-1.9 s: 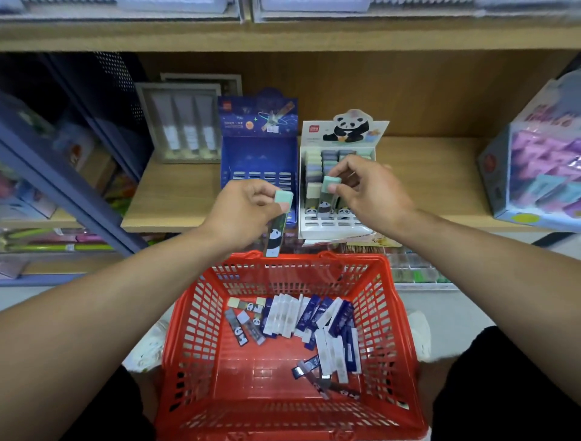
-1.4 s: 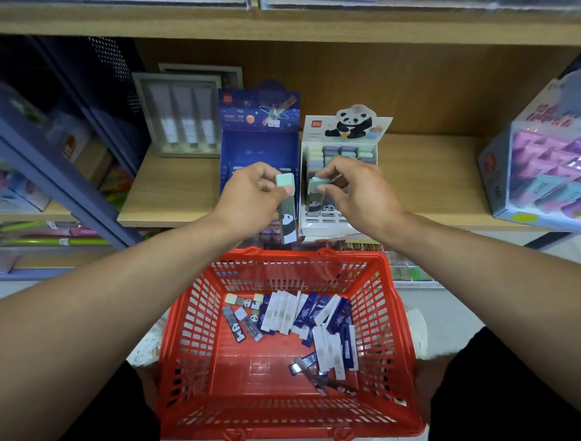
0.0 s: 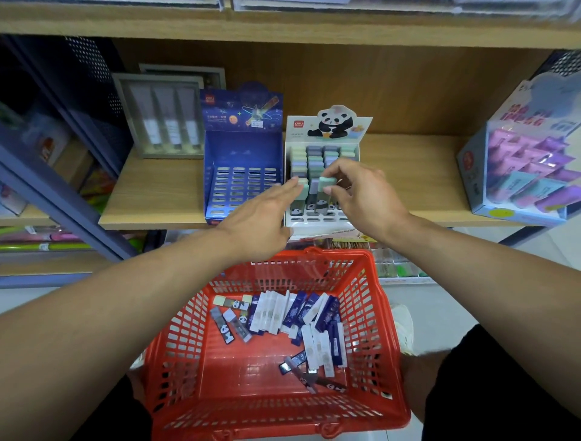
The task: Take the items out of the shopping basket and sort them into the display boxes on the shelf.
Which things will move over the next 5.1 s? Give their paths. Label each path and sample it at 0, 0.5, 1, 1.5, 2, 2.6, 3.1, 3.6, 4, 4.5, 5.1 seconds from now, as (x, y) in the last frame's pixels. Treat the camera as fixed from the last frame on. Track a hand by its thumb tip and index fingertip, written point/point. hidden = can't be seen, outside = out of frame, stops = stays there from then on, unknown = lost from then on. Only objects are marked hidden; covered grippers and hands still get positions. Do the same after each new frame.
gray-capped panda lead case: (221, 326) (221, 326) (221, 326) (221, 326) (221, 326) (219, 311) (220, 324) (244, 240) (283, 199) (289, 202) (284, 203)
lavender-capped panda lead case: (301, 377) (301, 377) (301, 377) (301, 377) (295, 367) (290, 360) (287, 352) (283, 291) (350, 196) (334, 195) (336, 197)
left hand: (290, 228)/(301, 178) (293, 234)/(302, 178) (295, 236)/(301, 180) (254, 272)/(249, 261) (237, 353)/(229, 339) (226, 319)/(206, 322) (231, 332)/(224, 341) (248, 254)/(229, 260) (290, 207)/(290, 199) (295, 210)/(293, 197) (290, 201)/(279, 197)
right hand: (327, 186)/(324, 179) (318, 186)/(314, 185) (321, 183)/(315, 182) (289, 283)/(280, 283) (288, 357)/(295, 350) (285, 350)/(286, 352) (288, 349)/(284, 338) (289, 291)/(277, 288) (350, 187)/(352, 188) (337, 187)/(339, 180) (346, 180)/(342, 183)

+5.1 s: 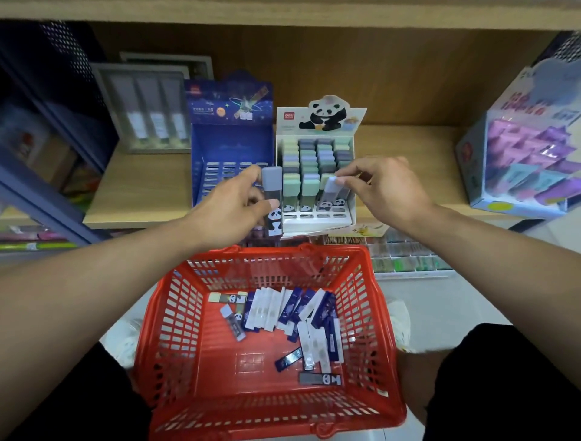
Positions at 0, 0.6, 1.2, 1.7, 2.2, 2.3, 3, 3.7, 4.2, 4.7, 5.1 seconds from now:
gray-capped panda lead case: (273, 201) (289, 212) (346, 195) (344, 193) stops
left hand: (281, 199)/(269, 194) (294, 213)/(282, 208) (282, 213)/(292, 183) (285, 228)/(291, 172) (287, 236)/(292, 176) (287, 237)/(292, 178) (289, 239)/(293, 178) (265, 275)/(251, 267) (232, 310)/(231, 294) (235, 298)/(216, 308) (240, 291)/(218, 303)
right hand: (340, 175)/(336, 178) (327, 168)/(323, 160) (348, 182)/(352, 176) (349, 180)/(347, 173) (355, 178)/(351, 172) (351, 178)/(348, 175) (356, 176)/(350, 179) (299, 262)/(288, 261) (305, 364)/(300, 360) (305, 364)/(303, 369) (305, 366)/(301, 370)

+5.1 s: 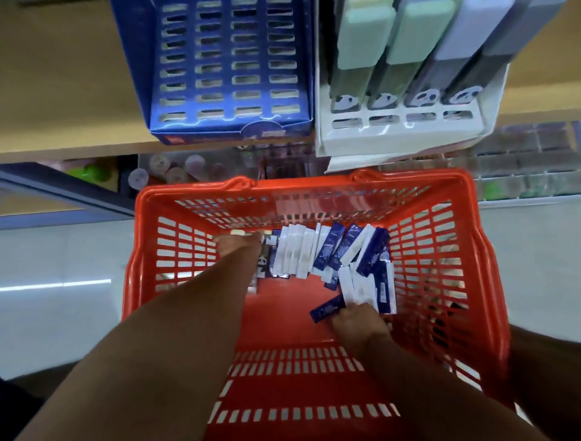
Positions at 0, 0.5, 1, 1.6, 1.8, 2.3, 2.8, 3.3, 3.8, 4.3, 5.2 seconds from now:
gray-capped panda lead case: hidden hidden (470, 204) (377, 60) (375, 64) (362, 71) (360, 74) stops
yellow-capped panda lead case: (250, 235) (254, 244) (250, 226) (262, 134) (269, 117) (303, 114) (375, 78) (435, 48) (422, 75) (409, 73) (403, 78)
left hand: (261, 227)/(236, 239) (268, 251)/(255, 258) (280, 218)/(242, 202) (290, 110)/(249, 105) (293, 95)/(253, 91) (333, 84)/(296, 85) (457, 14)/outside (306, 131)/outside (306, 151)/outside (323, 160)/outside (244, 201)/(252, 198)
right hand: (349, 320)/(343, 320) (330, 322)/(324, 317) (458, 126)/(444, 127) (389, 26)/(385, 13) (392, 37)/(396, 7) (405, 9)/(357, 9) unknown

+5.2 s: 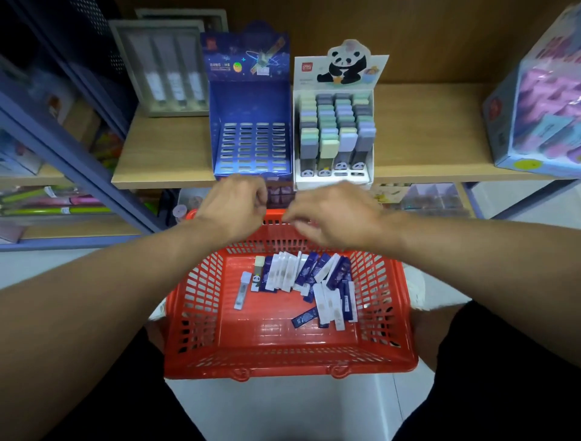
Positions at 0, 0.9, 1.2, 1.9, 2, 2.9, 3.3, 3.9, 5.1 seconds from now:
lavender-capped panda lead case: (242, 290) (242, 282) (240, 285) (244, 286) (242, 285) (247, 253) (295, 181) (303, 172) (306, 173)
yellow-capped panda lead case: (257, 274) (257, 274) (257, 274) (256, 280) (254, 280) (293, 244) (368, 146) (350, 151) (348, 152)
left hand: (259, 204)/(262, 203) (248, 287)/(235, 285) (243, 281)/(225, 292) (244, 287)/(238, 291) (241, 288)/(234, 288) (255, 250)/(248, 249) (302, 175)/(289, 171) (311, 169)/(304, 163) (316, 166)/(305, 160)
right hand: (294, 219)/(284, 219) (269, 280)/(264, 262) (268, 285)/(257, 268) (256, 290)/(267, 263) (259, 286)/(262, 260) (311, 238)/(294, 242) (370, 136)/(359, 130) (355, 140)/(357, 137) (355, 132)/(350, 128)

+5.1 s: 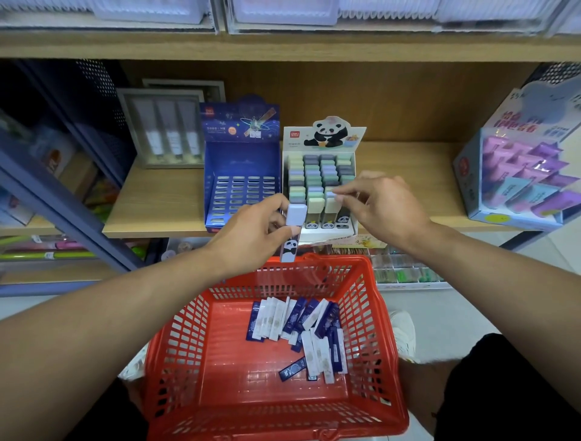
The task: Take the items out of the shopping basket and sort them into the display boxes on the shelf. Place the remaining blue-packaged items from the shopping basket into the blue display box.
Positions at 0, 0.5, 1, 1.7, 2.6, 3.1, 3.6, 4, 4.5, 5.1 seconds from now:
lavender-capped panda lead case: (292, 233) (310, 238) (355, 209) (349, 211) (385, 190) stops
yellow-capped panda lead case: (331, 209) (350, 200) (369, 190) stops
white panda display box: (320, 181) (320, 181) (320, 181) (320, 181) (320, 181) (320, 181) (323, 177) (351, 165) stops
blue space-themed display box: (241, 166) (241, 166) (241, 166) (241, 166) (241, 166) (241, 166) (241, 166) (241, 166) (241, 166) (278, 172)
left hand: (302, 226)/(291, 220) (321, 234)/(308, 230) (304, 253)/(302, 188) (305, 257)/(307, 189) (312, 242)/(314, 179) (319, 239)/(319, 174) (334, 225)/(308, 192) (354, 215)/(327, 175) (302, 226)/(296, 182) (291, 267)/(287, 211)
right hand: (337, 194)/(332, 189) (319, 221)/(321, 215) (361, 200)/(361, 195) (355, 194)/(350, 190) (349, 234)/(349, 174) (348, 219)/(343, 163) (334, 217)/(347, 179) (366, 207)/(375, 182) (377, 201)/(391, 149) (322, 224)/(309, 177)

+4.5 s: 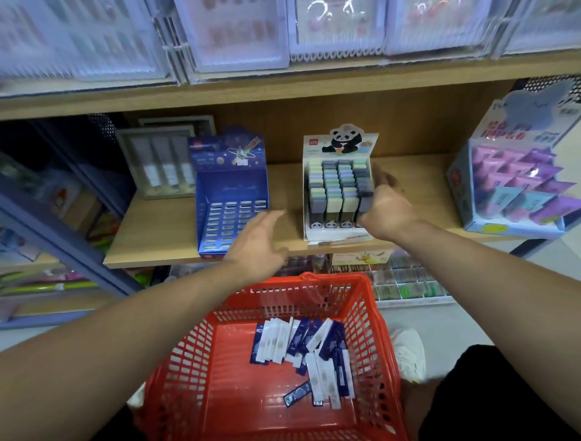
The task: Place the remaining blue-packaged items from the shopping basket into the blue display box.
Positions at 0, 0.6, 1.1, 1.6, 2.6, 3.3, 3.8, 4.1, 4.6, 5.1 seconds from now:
white panda display box: (340, 185) (337, 186) (337, 186) (335, 187) (337, 187) (341, 184) (344, 185) (345, 187) (353, 184) (349, 188)
blue space-themed display box: (231, 192) (265, 197) (263, 190) stops
left hand: (290, 249)/(283, 205) (283, 289)/(278, 233) (270, 277)/(273, 225) (277, 278)/(274, 224) (275, 273)/(271, 222) (307, 226)/(308, 240) (306, 227)/(308, 240) (311, 231)/(312, 248) (320, 229)/(324, 241) (280, 279)/(280, 259)
right hand: (365, 218)/(375, 167) (308, 246)/(291, 201) (307, 270)/(287, 247) (350, 248)/(315, 221) (330, 235)/(328, 247) (341, 238)/(339, 244) (342, 238)/(339, 241) (340, 238)/(338, 240) (338, 232)/(339, 232) (296, 261)/(297, 260)

